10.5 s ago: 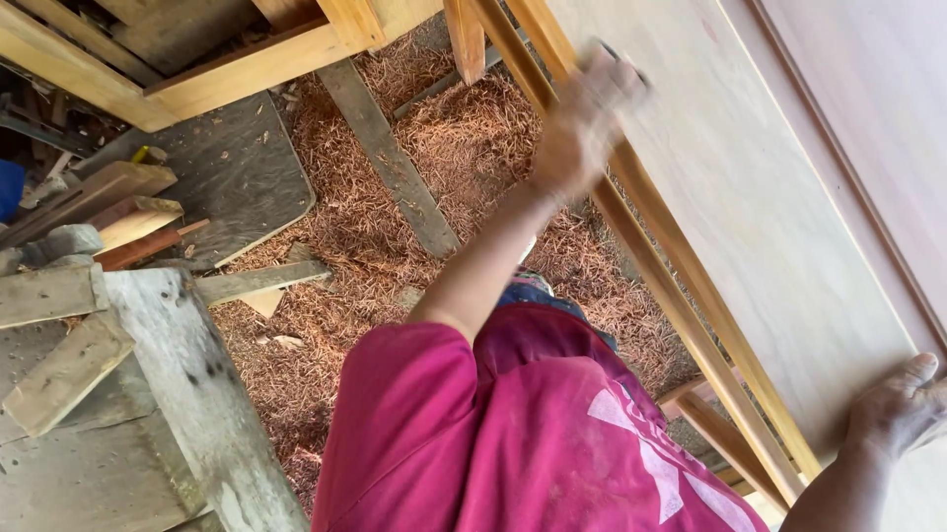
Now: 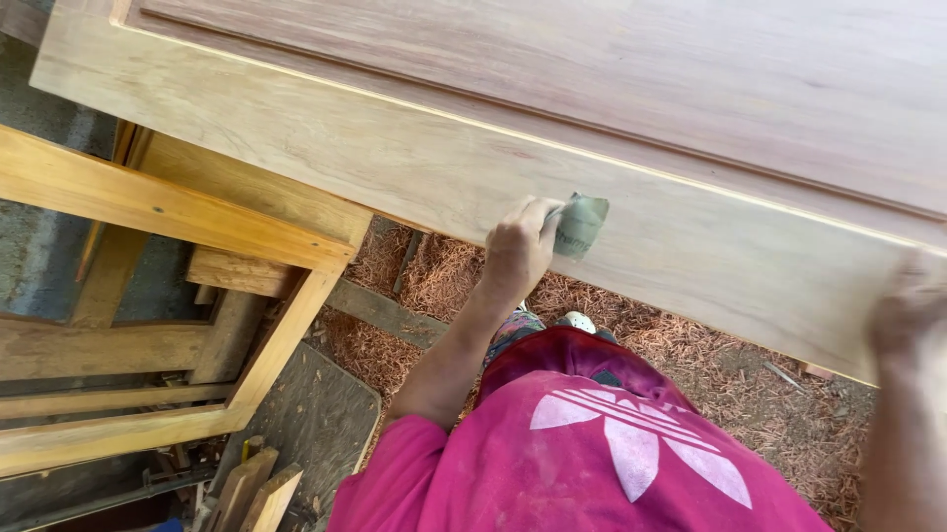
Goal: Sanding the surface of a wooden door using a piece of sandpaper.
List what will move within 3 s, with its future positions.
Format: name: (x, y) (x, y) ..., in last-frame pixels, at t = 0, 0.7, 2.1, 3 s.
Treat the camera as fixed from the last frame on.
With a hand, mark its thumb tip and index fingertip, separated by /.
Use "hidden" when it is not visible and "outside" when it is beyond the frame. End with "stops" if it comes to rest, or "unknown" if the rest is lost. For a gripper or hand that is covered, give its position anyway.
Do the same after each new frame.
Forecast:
dark folded sandpaper: (580, 226) (602, 247) (588, 264) (595, 248)
left hand: (559, 212)/(558, 207) (582, 257)/(586, 227) (575, 233)/(576, 230) (585, 249)/(596, 231)
right hand: (895, 245)/(906, 222) (610, 258)/(606, 231) (607, 273)/(600, 253) (617, 257)/(617, 240)

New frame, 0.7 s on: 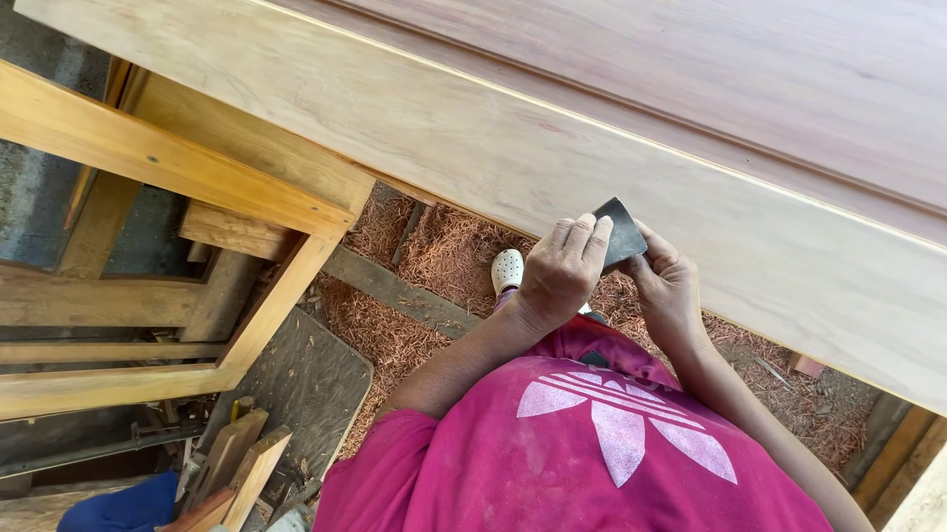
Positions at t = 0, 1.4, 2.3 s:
dark folded sandpaper: (617, 235) (599, 252) (608, 235)
left hand: (596, 245)/(603, 214) (588, 219)/(589, 216) (600, 236)/(610, 218)
right hand: (624, 247)/(620, 218) (619, 262)/(611, 241) (631, 245)/(631, 227)

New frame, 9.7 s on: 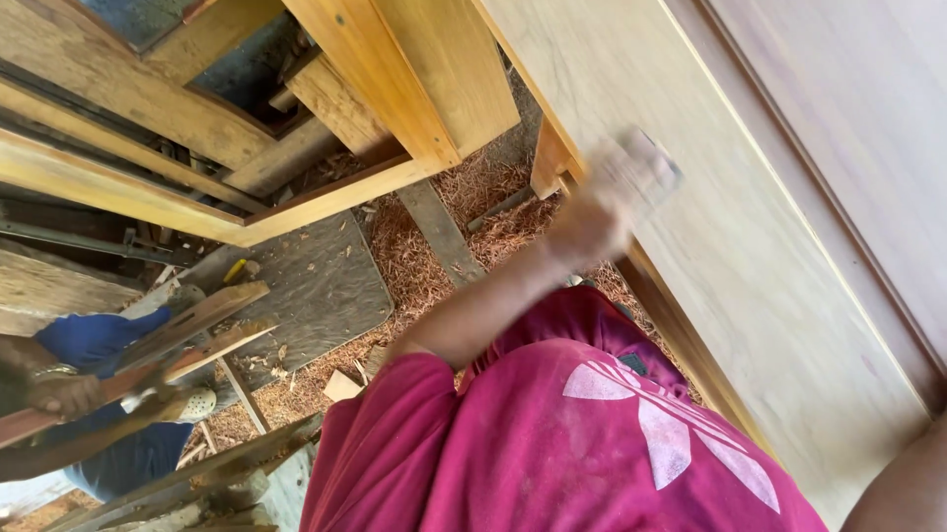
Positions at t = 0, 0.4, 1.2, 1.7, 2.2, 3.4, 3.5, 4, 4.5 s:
dark folded sandpaper: (651, 163) (594, 113) (564, 84) outside outside outside outside outside outside
left hand: (654, 192)/(670, 168) (601, 133)/(616, 114) (553, 93)/(564, 67) (494, 6)/outside outside outside outside outside outside

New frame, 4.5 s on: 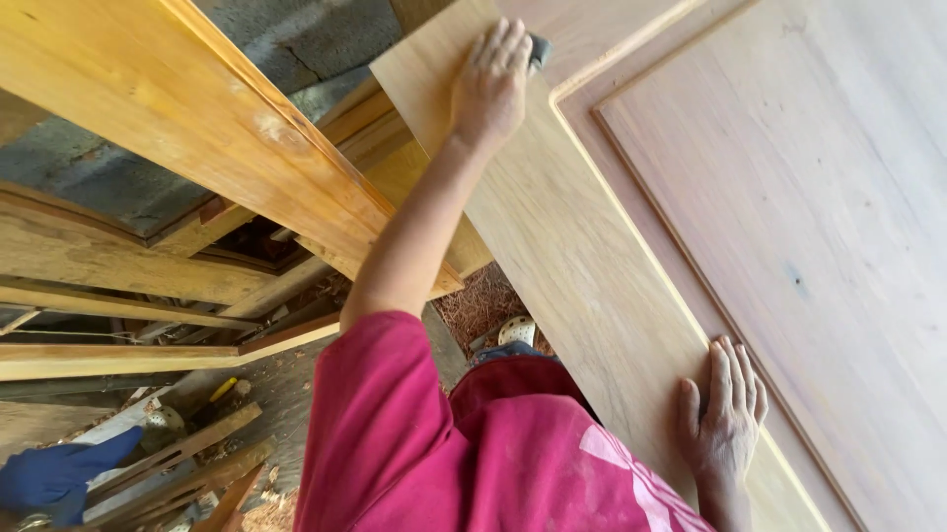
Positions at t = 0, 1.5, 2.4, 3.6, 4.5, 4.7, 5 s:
dark folded sandpaper: (525, 53) (536, 97) (414, 61) (443, 93) (419, 53) (417, 66) (469, 132)
left hand: (529, 69)/(531, 41) (528, 106)/(536, 73) (421, 69)/(401, 37) (444, 105)/(427, 76) (427, 68)/(410, 41) (423, 73)/(402, 47) (482, 144)/(460, 120)
right hand: (687, 377)/(718, 343) (695, 381)/(723, 346) (702, 371)/(727, 337) (710, 361)/(736, 327) (707, 353)/(732, 319) (708, 352)/(732, 317) (711, 359)/(736, 324)

